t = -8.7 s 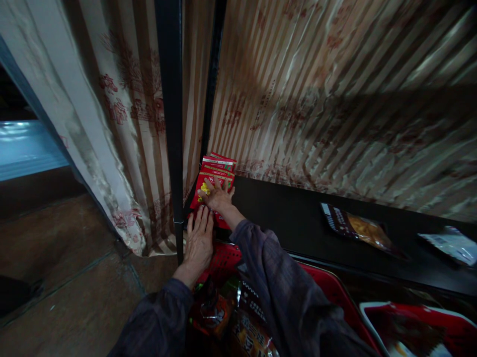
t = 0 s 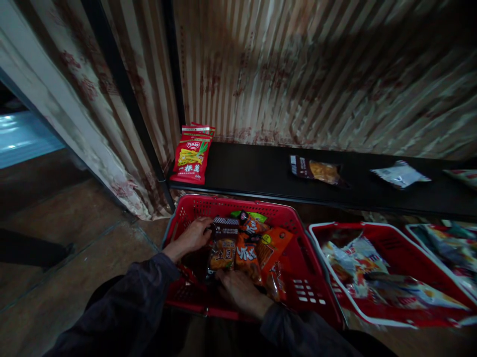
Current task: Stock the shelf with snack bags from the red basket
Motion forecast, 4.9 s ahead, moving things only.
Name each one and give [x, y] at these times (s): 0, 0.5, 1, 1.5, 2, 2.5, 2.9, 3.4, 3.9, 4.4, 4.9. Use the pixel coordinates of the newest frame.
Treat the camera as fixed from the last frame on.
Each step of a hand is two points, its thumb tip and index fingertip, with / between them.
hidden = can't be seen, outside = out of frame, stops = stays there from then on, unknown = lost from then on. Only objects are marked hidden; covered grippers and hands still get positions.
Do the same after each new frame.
red snack bag with yellow sticks: hidden hidden hidden [223, 264] [213, 248] [224, 242] [226, 236] [228, 237] [234, 242] [241, 236] [241, 235]
brown snack bag with checkered top: [222, 246] [232, 219] [236, 221] hidden hidden hidden hidden hidden hidden hidden hidden
brown snack bag with checkered top: hidden [215, 256] [214, 252] [219, 225] [223, 220] hidden hidden hidden hidden hidden hidden
orange snack bag with white lettering: [247, 257] [242, 245] [241, 247] hidden hidden hidden hidden hidden hidden hidden hidden
left hand: [209, 231]/[216, 224] [192, 228]/[195, 229] [187, 267]/[187, 268] [198, 237]/[208, 243] [218, 230]/[226, 231] [209, 213]/[209, 205] [208, 206]/[218, 206] [224, 225]/[223, 223] [223, 225]/[226, 226] [230, 240]/[232, 240] [230, 239]/[231, 240]
right hand: [224, 289]/[218, 282] [242, 255]/[240, 257] [241, 255]/[237, 255] [229, 253]/[225, 261] [235, 249]/[225, 239] [237, 250]/[233, 242] [235, 246]/[232, 237] [243, 236]/[237, 232] [253, 226]/[247, 225] [260, 220]/[255, 220] [261, 219]/[257, 219]

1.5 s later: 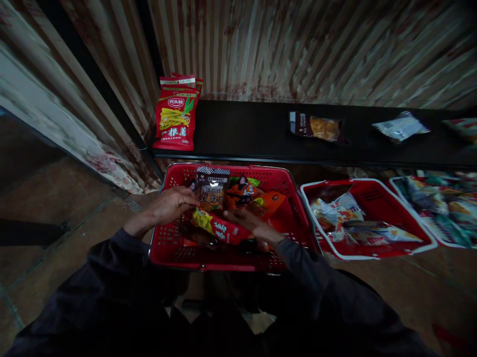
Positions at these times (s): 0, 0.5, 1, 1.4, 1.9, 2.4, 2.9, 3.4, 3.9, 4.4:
red snack bag with yellow sticks: [218, 227] [205, 214] [217, 207] [219, 202] [222, 203] [228, 206] [235, 200] [235, 199] [234, 193] [212, 168]
left hand: [190, 206]/[200, 210] [209, 196]/[218, 196] [199, 180]/[199, 172] [197, 173]/[209, 172] [216, 191]/[215, 189] [215, 191]/[219, 191] [223, 205]/[225, 205] [223, 204]/[224, 205] [218, 195]/[223, 200] [200, 176]/[205, 175]
right hand: [223, 217]/[219, 224] [229, 213]/[218, 205] [231, 214]/[226, 206] [228, 210]/[225, 202] [236, 200]/[231, 197] [247, 189]/[241, 189] [255, 182]/[249, 183] [256, 182]/[251, 182] [255, 182]/[249, 182] [240, 199]/[237, 190]

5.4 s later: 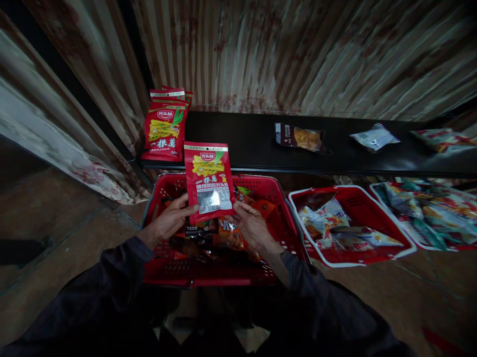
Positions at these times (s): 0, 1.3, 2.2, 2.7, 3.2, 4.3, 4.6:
red snack bag with yellow sticks: [209, 180] [219, 181] [220, 177] [219, 176] [197, 186] [227, 218] [232, 215]
left hand: [199, 205]/[203, 194] [204, 209]/[205, 193] [206, 213]/[211, 197] [205, 211]/[208, 196] [201, 204]/[204, 193] [214, 226]/[219, 221] [213, 227]/[217, 219]
right hand: [234, 205]/[233, 204] [239, 201]/[234, 198] [240, 201]/[235, 196] [240, 202]/[234, 196] [214, 236]/[201, 225] [253, 191]/[249, 191] [256, 190]/[255, 190]

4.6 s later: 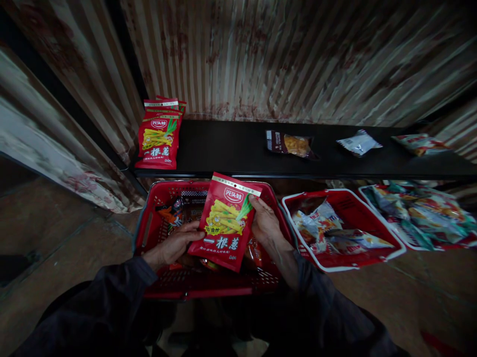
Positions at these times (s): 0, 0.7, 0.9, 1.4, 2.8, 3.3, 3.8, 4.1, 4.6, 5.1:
red snack bag with yellow sticks: [225, 222] [221, 219] [212, 204] [198, 189] [206, 188] [213, 187] [213, 190] [212, 189] [211, 189] [215, 188]
left hand: [207, 235]/[210, 227] [206, 226]/[210, 222] [197, 214]/[201, 209] [186, 202]/[188, 196] [196, 216]/[196, 199] [201, 213]/[200, 201] [201, 210]/[195, 202] [198, 211]/[184, 192] [198, 212]/[191, 194] [203, 218]/[199, 199]
right hand: [249, 196]/[248, 196] [246, 196]/[243, 196] [243, 199]/[235, 199] [222, 218]/[219, 213] [226, 216]/[222, 207] [231, 210]/[226, 206] [231, 210]/[225, 207] [229, 212]/[223, 207] stops

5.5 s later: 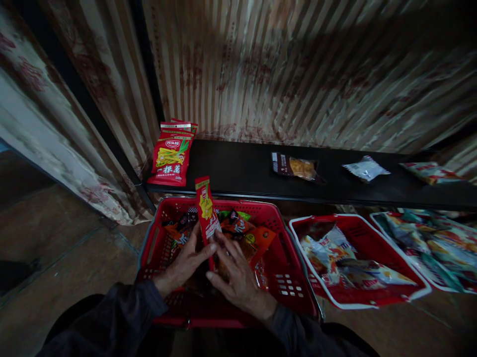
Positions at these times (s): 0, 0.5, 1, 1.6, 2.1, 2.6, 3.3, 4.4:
red snack bag with yellow sticks: [208, 216] [212, 229] [209, 225] [204, 220] [207, 219] [205, 219] [226, 211] [222, 212]
left hand: [213, 245]/[208, 220] [204, 233]/[214, 234] [199, 228]/[209, 229] [195, 222]/[204, 221] [198, 226]/[210, 225] [200, 226]/[213, 226] [208, 241]/[210, 220] [209, 239]/[205, 235]
right hand: [211, 273]/[211, 241] [239, 232]/[238, 223] [231, 238]/[227, 240] [229, 242]/[225, 245] [234, 241]/[232, 237] [227, 248]/[223, 228] [230, 246]/[224, 234] [230, 242]/[228, 235]

